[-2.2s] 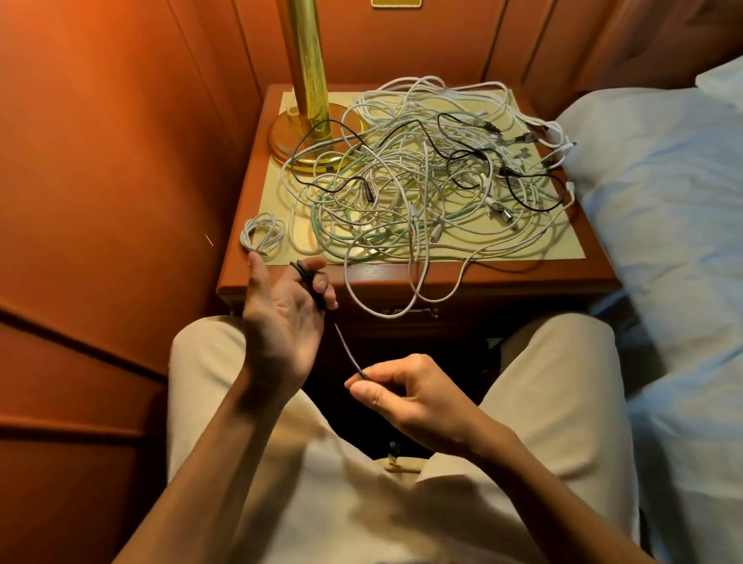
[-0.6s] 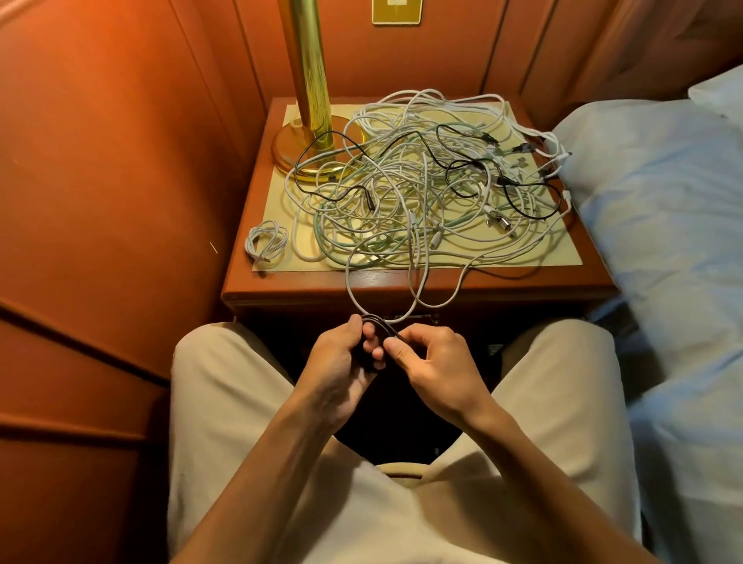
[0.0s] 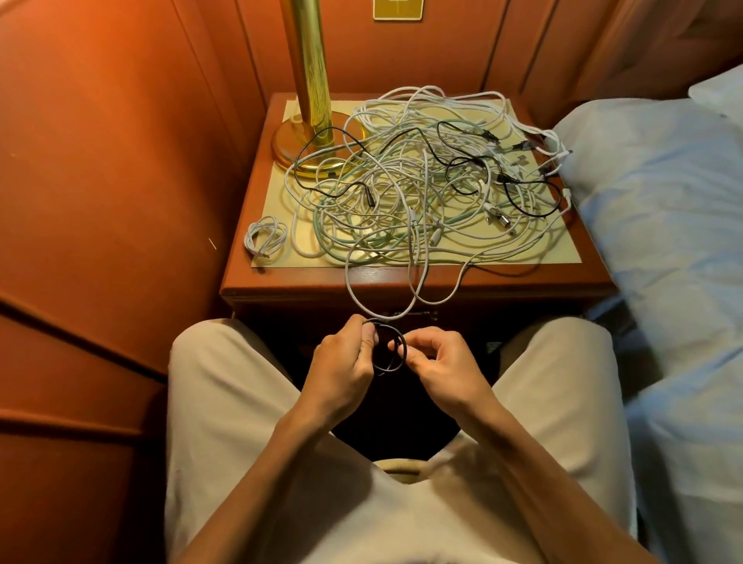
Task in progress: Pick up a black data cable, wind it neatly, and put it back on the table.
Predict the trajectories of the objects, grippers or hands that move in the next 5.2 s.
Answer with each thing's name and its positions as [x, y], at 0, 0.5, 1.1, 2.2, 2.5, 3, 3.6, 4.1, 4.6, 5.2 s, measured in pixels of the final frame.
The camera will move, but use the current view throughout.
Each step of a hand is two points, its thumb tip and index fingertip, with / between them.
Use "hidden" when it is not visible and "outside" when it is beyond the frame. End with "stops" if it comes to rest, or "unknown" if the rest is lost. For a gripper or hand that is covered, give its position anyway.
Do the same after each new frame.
short black data cable: [385, 345] [388, 349] [387, 344] [392, 366] [378, 348] [389, 349] [389, 359] [391, 357] [387, 361] [381, 359]
left hand: [369, 322]/[374, 348] [373, 329]/[368, 345] [370, 332]/[368, 354] [374, 350]/[375, 372] [360, 330]/[371, 348] [374, 341]/[383, 363] [376, 342]/[382, 365] [377, 341]/[384, 363] [376, 339]/[383, 369] [365, 332]/[368, 368]
right hand: [394, 344]/[384, 341] [403, 343]/[388, 334] [420, 338]/[406, 347] [410, 359]/[408, 364] [413, 347]/[411, 355] [416, 351]/[398, 353] [397, 358]/[400, 343] [389, 361]/[400, 338] [383, 373]/[376, 365] [380, 371]/[367, 370]

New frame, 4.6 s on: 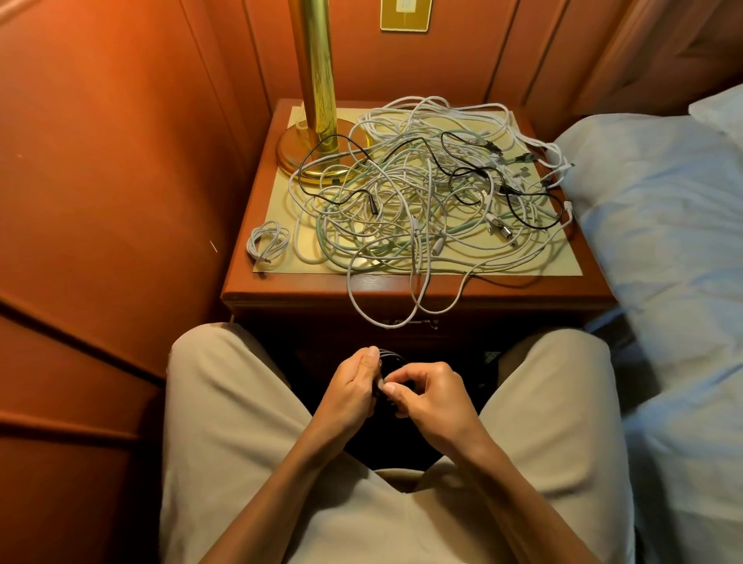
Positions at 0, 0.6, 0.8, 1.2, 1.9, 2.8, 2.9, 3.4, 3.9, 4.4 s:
short black data cable: [387, 370] [381, 368] [370, 363] [375, 375] [383, 386] [393, 382] [385, 388] [377, 382] [384, 391] [382, 383]
left hand: [376, 348]/[383, 378] [366, 340]/[367, 376] [361, 331]/[367, 371] [380, 347]/[380, 381] [378, 348]/[376, 384] [353, 377]/[367, 387] [341, 375]/[354, 384] [355, 377]/[374, 380] [377, 396]/[393, 383] [370, 363]/[381, 364]
right hand: [383, 382]/[376, 374] [380, 380]/[367, 379] [375, 388]/[366, 385] [382, 400]/[355, 378] [393, 368]/[378, 388] [415, 374]/[398, 379] [405, 376]/[389, 386] [396, 376]/[380, 368] [398, 375]/[392, 355] [387, 386]/[389, 356]

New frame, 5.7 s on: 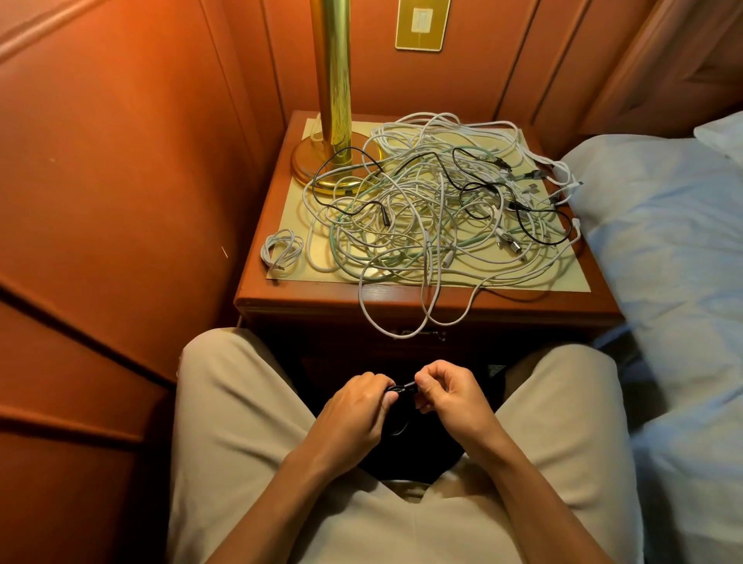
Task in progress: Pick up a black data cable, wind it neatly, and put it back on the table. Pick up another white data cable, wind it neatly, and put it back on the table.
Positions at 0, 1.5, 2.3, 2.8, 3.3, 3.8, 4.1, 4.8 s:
short black data cable: [398, 405] [276, 205] [275, 216] stops
coiled white data cable: [281, 250] [281, 250] [277, 262] [283, 275] [340, 358] [406, 377] [411, 381] [415, 386]
left hand: [397, 390]/[395, 390] [255, 236]/[252, 231] [264, 248]/[265, 248] [259, 247]/[267, 235] [334, 322]/[336, 310] [391, 342]/[406, 347] [406, 357]/[418, 358] [405, 355]/[398, 389]
right hand: [417, 374]/[411, 386] [292, 185]/[291, 188] [260, 235]/[265, 243] [285, 256]/[282, 254] [377, 330]/[371, 346] [405, 345]/[388, 345] [408, 337]/[400, 338] [411, 356]/[409, 351]

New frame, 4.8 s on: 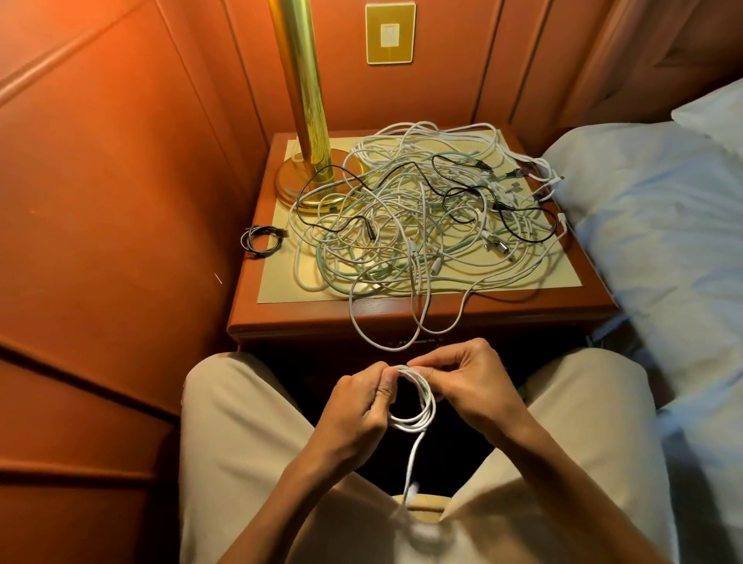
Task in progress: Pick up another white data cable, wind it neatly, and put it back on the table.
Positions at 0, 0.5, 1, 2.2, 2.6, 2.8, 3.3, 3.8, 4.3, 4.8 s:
coiled white data cable: [411, 399] [403, 393] [375, 392] [400, 384] [396, 375] [388, 370] [384, 376] [394, 386] [396, 389] [415, 377]
left hand: [397, 369]/[393, 403] [391, 374]/[388, 390] [362, 372]/[359, 391] [376, 365]/[378, 385] [377, 356]/[385, 376] [364, 351]/[366, 373] [364, 353]/[372, 381] [369, 369]/[389, 392] [372, 369]/[392, 395] [399, 359]/[404, 382]
right hand: [404, 369]/[402, 364] [394, 400]/[390, 353] [378, 393]/[364, 401] [409, 378]/[389, 391] [411, 373]/[392, 385] [418, 370]/[398, 401] [406, 384]/[420, 422] [421, 389]/[415, 384] [421, 397]/[410, 400] [432, 379]/[418, 383]

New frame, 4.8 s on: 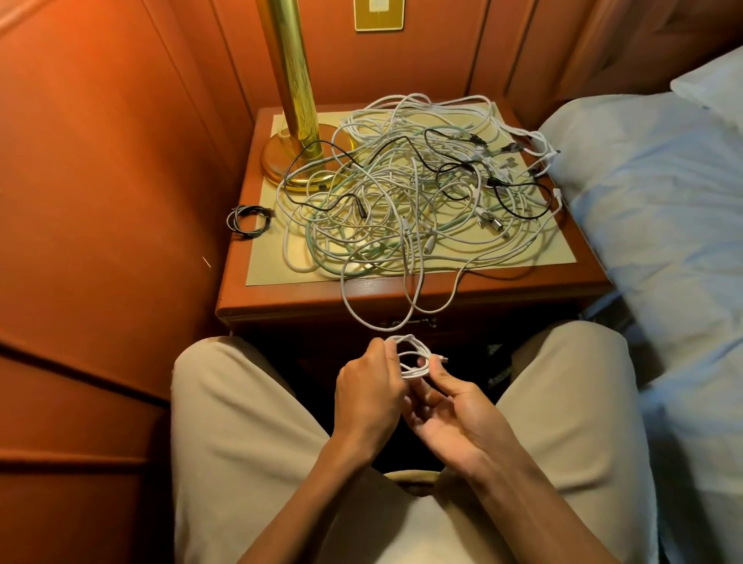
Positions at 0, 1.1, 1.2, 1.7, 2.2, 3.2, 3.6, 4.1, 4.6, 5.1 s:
coiled white data cable: [409, 357] [403, 366] [408, 368] [402, 369] [405, 393] [389, 397] [378, 383] [259, 260] [244, 260] [248, 255]
left hand: [392, 339]/[397, 362] [397, 350]/[404, 364] [401, 360]/[406, 372] [367, 362]/[369, 352] [383, 400]/[396, 385] [380, 370]/[382, 362] [364, 364]/[373, 362] [204, 288]/[213, 278] [247, 275]/[230, 253] [246, 266]/[228, 251]
right hand: [426, 358]/[412, 363] [416, 368]/[411, 353] [421, 371]/[415, 361] [425, 369]/[417, 357] [426, 377]/[407, 369] [396, 383]/[393, 382] [399, 362]/[391, 361] [278, 240]/[279, 237] [251, 229]/[254, 236] [279, 196]/[271, 191]

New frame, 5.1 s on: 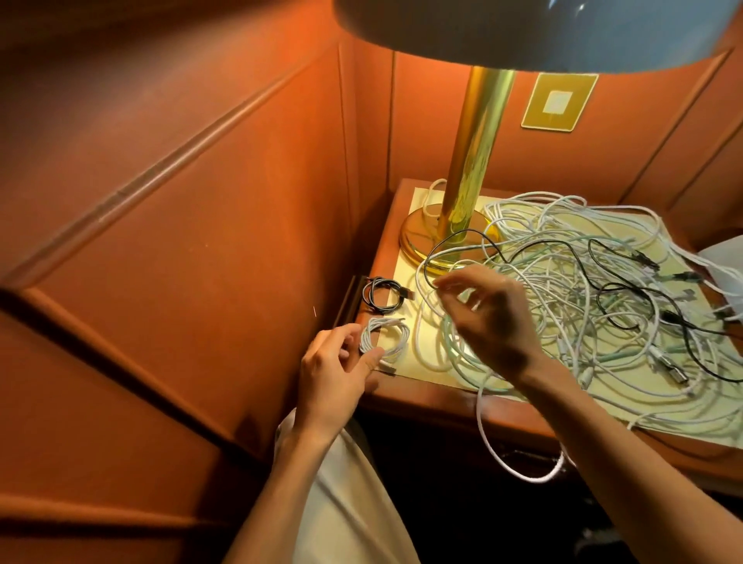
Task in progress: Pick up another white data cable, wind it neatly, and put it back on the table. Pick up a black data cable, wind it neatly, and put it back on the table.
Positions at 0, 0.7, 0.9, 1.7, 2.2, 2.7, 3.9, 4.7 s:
long thin black data cable: [569, 247] [569, 247] [569, 247] [584, 263] outside [645, 237] [624, 231] [608, 209]
long white data cable: hidden [586, 339] [571, 417] [534, 360] [574, 276] [523, 300] [577, 289] hidden
left hand: [379, 349]/[363, 327] [513, 328]/[524, 343] [561, 320]/[581, 346] [585, 297]/[603, 307] [613, 214]/[645, 217] [498, 236]/[512, 227] [481, 268]/[470, 253] [499, 186]/[492, 197]
right hand: [440, 291]/[433, 284] [591, 350]/[582, 348] [622, 505]/[606, 498] [610, 281]/[591, 258] outside [677, 284]/[672, 284] [690, 341]/[658, 327] [583, 213]/[598, 167]

